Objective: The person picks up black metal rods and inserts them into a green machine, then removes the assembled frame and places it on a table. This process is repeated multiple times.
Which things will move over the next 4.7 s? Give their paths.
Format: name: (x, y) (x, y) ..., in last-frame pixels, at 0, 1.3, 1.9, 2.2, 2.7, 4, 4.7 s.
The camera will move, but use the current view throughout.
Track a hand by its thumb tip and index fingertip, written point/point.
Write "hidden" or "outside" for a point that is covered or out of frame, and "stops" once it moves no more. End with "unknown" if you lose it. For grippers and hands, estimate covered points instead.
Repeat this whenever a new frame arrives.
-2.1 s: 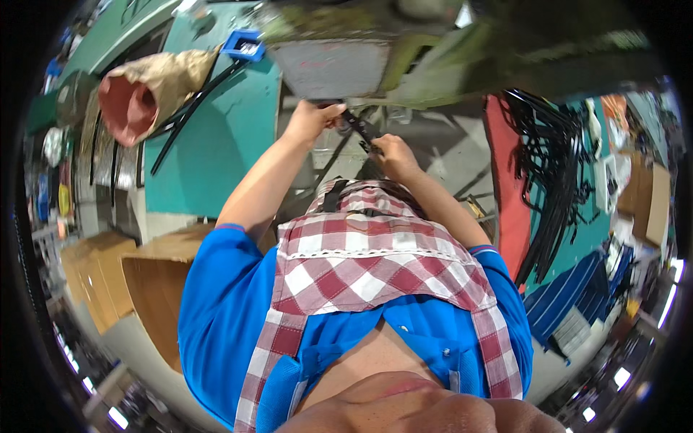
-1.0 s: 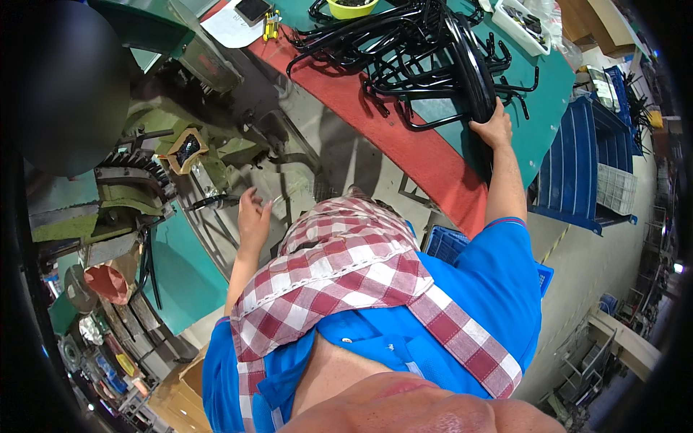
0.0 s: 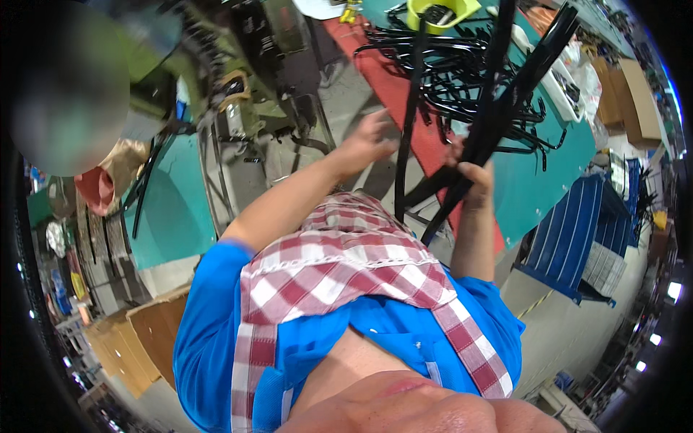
bundle of curved black tubes: (485, 135) (101, 287) (172, 217) (173, 218) (84, 225) stops
curved black tube: hidden hidden hidden (154, 222) (85, 250) stops
left hand: (392, 140)/(387, 118) (186, 232)/(190, 227) (170, 209)/(178, 213) (177, 207)/(177, 219) (231, 207)/(223, 205) (282, 215)/(282, 205) (287, 222)/(284, 205)
right hand: (457, 168)/(452, 141) (217, 256)/(201, 229) (298, 229)/(294, 206) (312, 204)/(305, 184) (325, 183)/(322, 169) (353, 333)/(376, 319) (342, 334)/(376, 321)

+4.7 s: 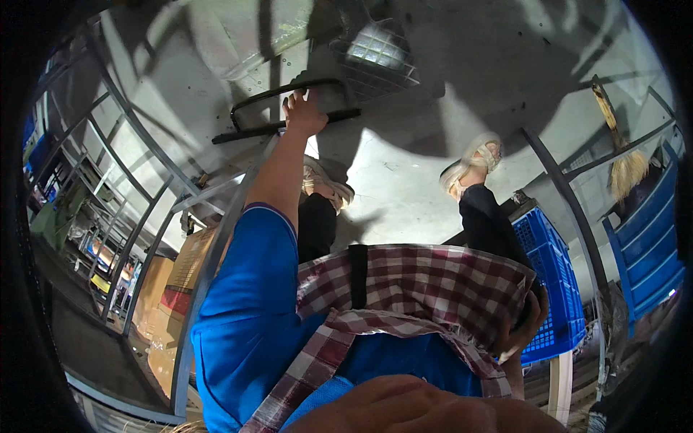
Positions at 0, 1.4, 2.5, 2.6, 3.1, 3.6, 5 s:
black U-shaped bent rod: (284, 89) (255, 189) (250, 144) (354, 271) hidden hidden outside
curved black tube: (279, 128) (241, 194) (252, 197) (307, 266) hidden hidden (171, 407)
left hand: (323, 111)/(308, 88) (290, 198)/(295, 189) (255, 201)/(244, 189) (301, 260)/(288, 253) unknown
right hand: (507, 310)/(532, 289) (474, 267)/(495, 243) (446, 256)/(461, 236) (445, 266)/(457, 245) outside outside (149, 386)/(153, 368)

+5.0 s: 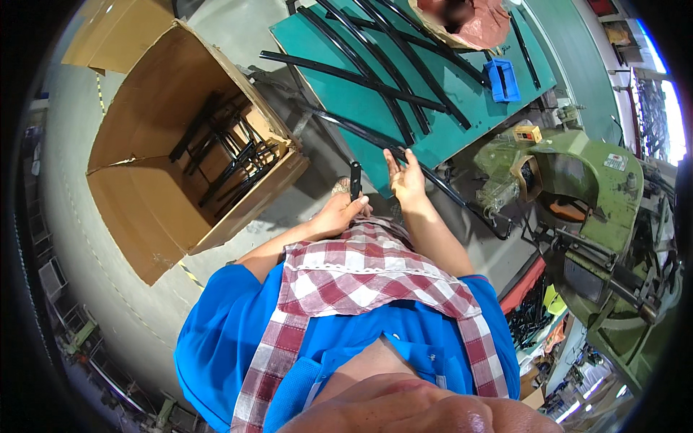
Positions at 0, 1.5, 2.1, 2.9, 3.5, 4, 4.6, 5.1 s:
black U-shaped bent rod: (493, 225) (493, 225) (493, 225) (471, 192) (471, 225) (485, 229) (479, 217) (517, 230)
black U-shaped bent rod: (355, 184) (450, 226) (490, 314) hidden hidden hidden hidden hidden
curved black tube: (392, 148) (368, 49) (368, 49) (368, 49) (367, 81) (413, 172) (423, 204) (467, 219)
left hand: (361, 197)/(366, 211) (448, 186)/(440, 207) (436, 189)/(428, 197) (392, 130)/(393, 117) (339, 84)/(343, 70) (394, 172)/(386, 153) (408, 201)/(397, 188) (435, 205)/(427, 190)
right hand: (408, 148)/(397, 147) (453, 253)/(456, 250) (479, 322)/(489, 314) (478, 203)/(495, 192) (490, 220)/(494, 216) (499, 217)/(504, 212) (452, 209)/(458, 203) (479, 253)/(493, 247)

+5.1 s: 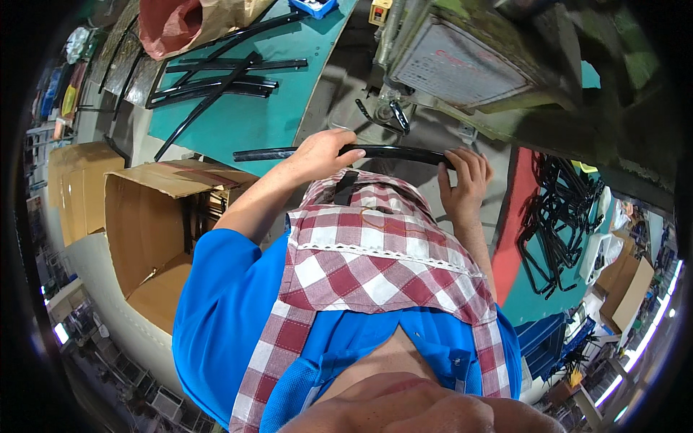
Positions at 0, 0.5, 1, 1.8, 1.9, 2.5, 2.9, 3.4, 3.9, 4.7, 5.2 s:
curved black tube: (346, 150) (340, 138) (332, 150) (380, 84) (379, 87) (374, 92) (370, 98) (370, 96) (378, 99) (396, 124) (383, 130)
left hand: (360, 156)/(348, 149) (359, 156)/(353, 137) (351, 159)/(344, 145) (400, 105)/(393, 86) (398, 105)/(386, 89) (403, 113)/(387, 105) (415, 67)/(417, 66) (422, 56)/(423, 58) (421, 55)/(420, 57) (421, 92)/(421, 86) (406, 106)/(394, 98)
right hand: (444, 167)/(450, 151) (437, 179)/(447, 158) (446, 177)/(453, 152) (455, 158)/(466, 145) (453, 157)/(465, 145) (416, 125)/(418, 101) (424, 133)/(423, 116) (426, 138)/(423, 119) (425, 136)/(431, 131) (444, 153)/(454, 141) (425, 151)/(435, 135)

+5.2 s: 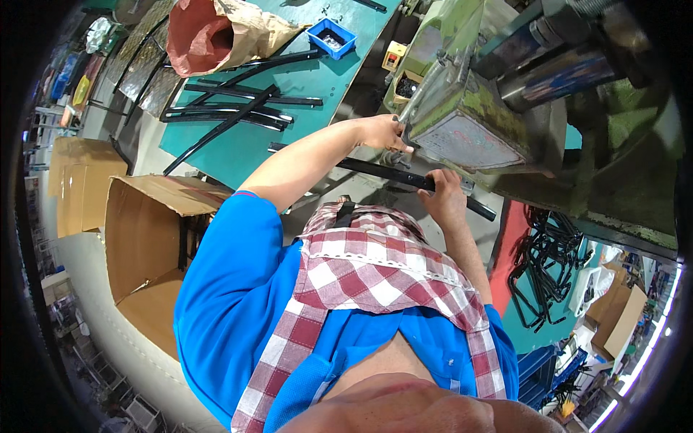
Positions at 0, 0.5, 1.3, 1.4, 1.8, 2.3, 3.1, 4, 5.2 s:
black U-shaped bent rod: hidden hidden hidden hidden (399, 160) (406, 159) (452, 212) (440, 205) (425, 191)
curved black tube: (384, 172) (370, 149) (371, 142) (372, 143) (389, 152) (390, 151) (395, 175) (401, 202) (391, 181)
left hand: (406, 150)/(397, 141) (407, 152)/(394, 148) (407, 160)/(399, 150) (410, 160)/(400, 150) (407, 165)/(393, 161) (386, 167)/(385, 151) (414, 185)/(403, 179) (414, 107)/(417, 105) (423, 95)/(425, 95)
right hand: (421, 192)/(431, 178) (403, 164)/(410, 140) (405, 159)/(414, 149) (407, 161)/(416, 151) (429, 172)/(436, 159) (430, 171)/(443, 157) (456, 268)/(455, 269) (453, 224)/(451, 212) (434, 210)/(434, 199)

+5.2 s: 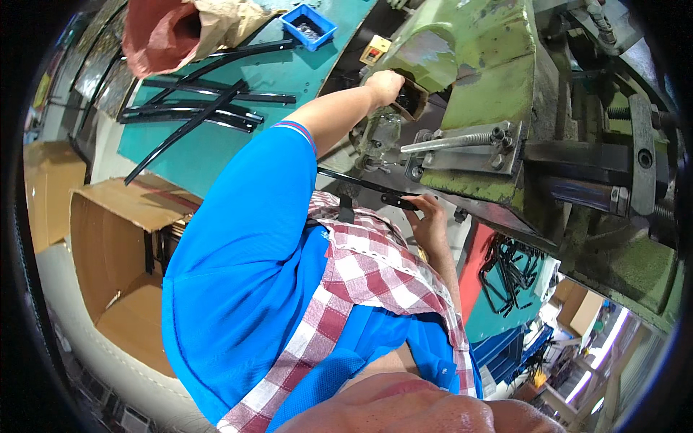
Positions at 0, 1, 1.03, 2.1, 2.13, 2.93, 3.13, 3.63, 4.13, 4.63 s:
black U-shaped bent rod: (405, 202) (403, 211) (403, 210) (402, 178) (403, 178) (401, 175) (403, 175) (412, 176) (400, 159) (400, 159)
curved black tube: (363, 183) (358, 194) (357, 194) (359, 179) (362, 180) (351, 171) (346, 166) (363, 163) hidden hidden
curved black tube: (184, 130) (184, 130) (184, 130) (184, 130) (184, 130) (184, 130) (184, 130) (215, 128) (325, 170) (346, 176)
left hand: (394, 90)/(396, 90) (391, 90)/(389, 90) (390, 89)/(388, 90) (386, 161)/(377, 152) (387, 164)/(378, 157) (398, 163)/(389, 151) (324, 135)/(319, 117) (234, 119)/(236, 109) (338, 183)/(346, 168) (339, 180)/(340, 173)
right hand: (407, 211)/(406, 200) (404, 218)/(404, 206) (404, 217)/(404, 206) (406, 186)/(410, 175) (406, 184)/(410, 173) (408, 175)/(410, 170) (411, 177)/(412, 172) (421, 178)/(423, 174) (411, 192)/(421, 174) (421, 207)/(425, 194)

